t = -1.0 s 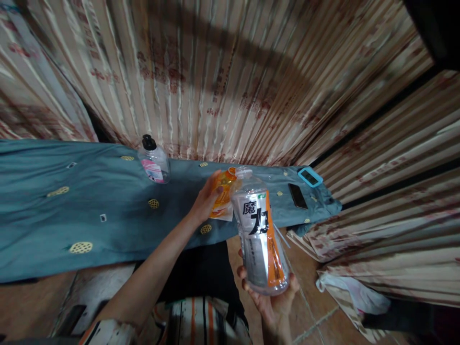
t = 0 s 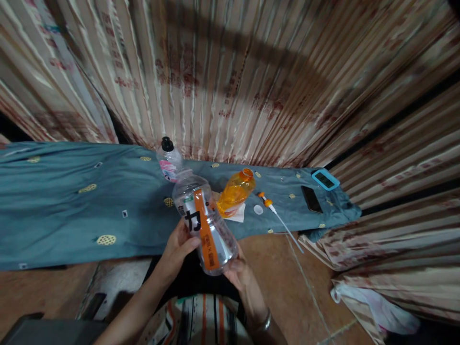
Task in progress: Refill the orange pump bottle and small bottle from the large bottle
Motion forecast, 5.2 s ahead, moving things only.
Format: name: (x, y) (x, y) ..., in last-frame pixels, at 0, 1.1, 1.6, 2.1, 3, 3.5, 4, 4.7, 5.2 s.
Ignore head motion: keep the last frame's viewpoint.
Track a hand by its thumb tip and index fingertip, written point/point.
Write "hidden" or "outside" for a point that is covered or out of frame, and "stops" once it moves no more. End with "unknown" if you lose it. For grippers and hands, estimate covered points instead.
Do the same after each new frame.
large clear bottle with silver and orange label: (203, 222) (157, 193) stops
orange pump head with tube: (269, 203) (269, 203) (269, 203) (266, 200) (344, 229) hidden hidden (287, 144) (252, 164)
left hand: (200, 235)/(201, 219) (174, 205)/(150, 190) (173, 212)/(144, 193) (189, 241)/(183, 232) (232, 211)/(226, 196) stops
right hand: (225, 264)/(218, 229) (250, 225)/(256, 217) (260, 211)/(268, 204) (263, 205)/(266, 200) (333, 236)/(349, 222) unknown

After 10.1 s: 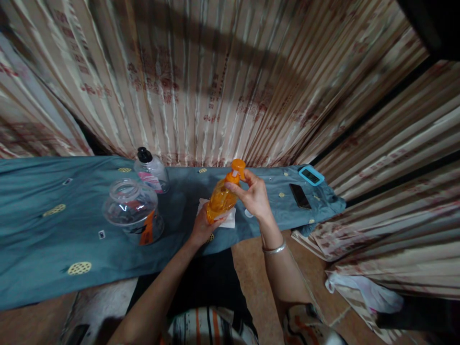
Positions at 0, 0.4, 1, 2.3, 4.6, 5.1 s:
white paper tissue: (225, 220) (225, 220) (225, 220) (221, 220) (224, 200) (236, 198)
left hand: (224, 218)/(215, 205) (224, 218)/(216, 205) (224, 218)/(215, 205) (229, 211)/(218, 190) unknown
right hand: (224, 182)/(228, 178) (228, 184)/(229, 173) (224, 180)/(229, 175) (227, 217)/(226, 214) (208, 221)/(221, 198) (232, 197)/(233, 189)

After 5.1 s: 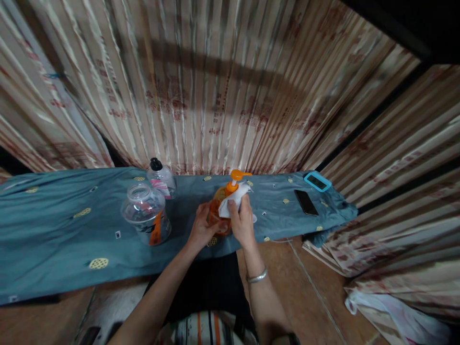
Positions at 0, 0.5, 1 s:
orange pump head with tube: (233, 184) (233, 185) (224, 180)

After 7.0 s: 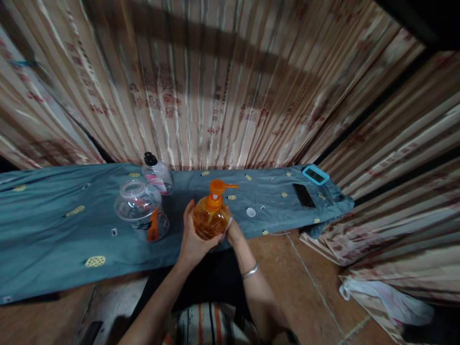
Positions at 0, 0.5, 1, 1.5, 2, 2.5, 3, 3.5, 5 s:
orange translucent bottle: (211, 218) (208, 214) (197, 202) (199, 198) (205, 187) (230, 173) (242, 167) stops
orange pump head with tube: (215, 197) (212, 184) (197, 171) (201, 173) (207, 161) (232, 154) (249, 149) stops
white paper tissue: hidden (221, 233) (219, 245) (218, 220) (222, 221) (222, 221) (222, 221) (222, 221) (202, 219)
left hand: (221, 232)/(198, 204) (216, 226)/(197, 203) (210, 211)/(188, 193) (210, 208)/(189, 192) (217, 199)/(195, 183) (234, 186)/(223, 171) (243, 183)/(234, 162) (223, 211)/(215, 193) (199, 227)/(201, 215)

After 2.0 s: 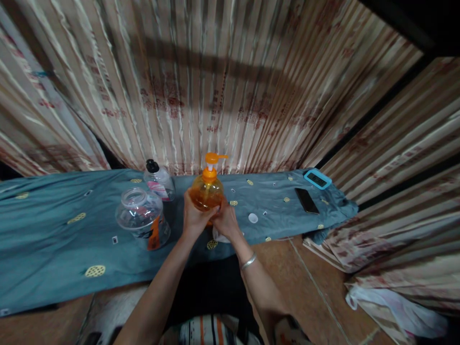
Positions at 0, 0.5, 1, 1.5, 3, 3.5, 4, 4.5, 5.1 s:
orange translucent bottle: (208, 195) (232, 179) (244, 172) stops
orange pump head with tube: (210, 169) (234, 160) (251, 155) stops
white paper tissue: (219, 235) (219, 235) (219, 235) (219, 235) (204, 226) (219, 230) stops
small clear bottle with pink label and black cap: (159, 181) (159, 181) (159, 181) (159, 181) (158, 181) (204, 201) (208, 208) stops
left hand: (219, 205)/(197, 189) (236, 192)/(225, 176) (245, 188)/(236, 167) (225, 217)/(217, 199) (200, 233)/(202, 221) (202, 231)/(191, 214) (218, 225)/(197, 202) (215, 224)/(201, 207) (215, 222)/(201, 208)
right hand: (208, 211)/(210, 197) (231, 190)/(235, 181) (240, 180)/(242, 178) (241, 185)/(242, 178) (157, 188)/(165, 162) (199, 193)/(208, 181) (201, 211)/(211, 194) (202, 199)/(204, 195) (202, 201)/(215, 189)

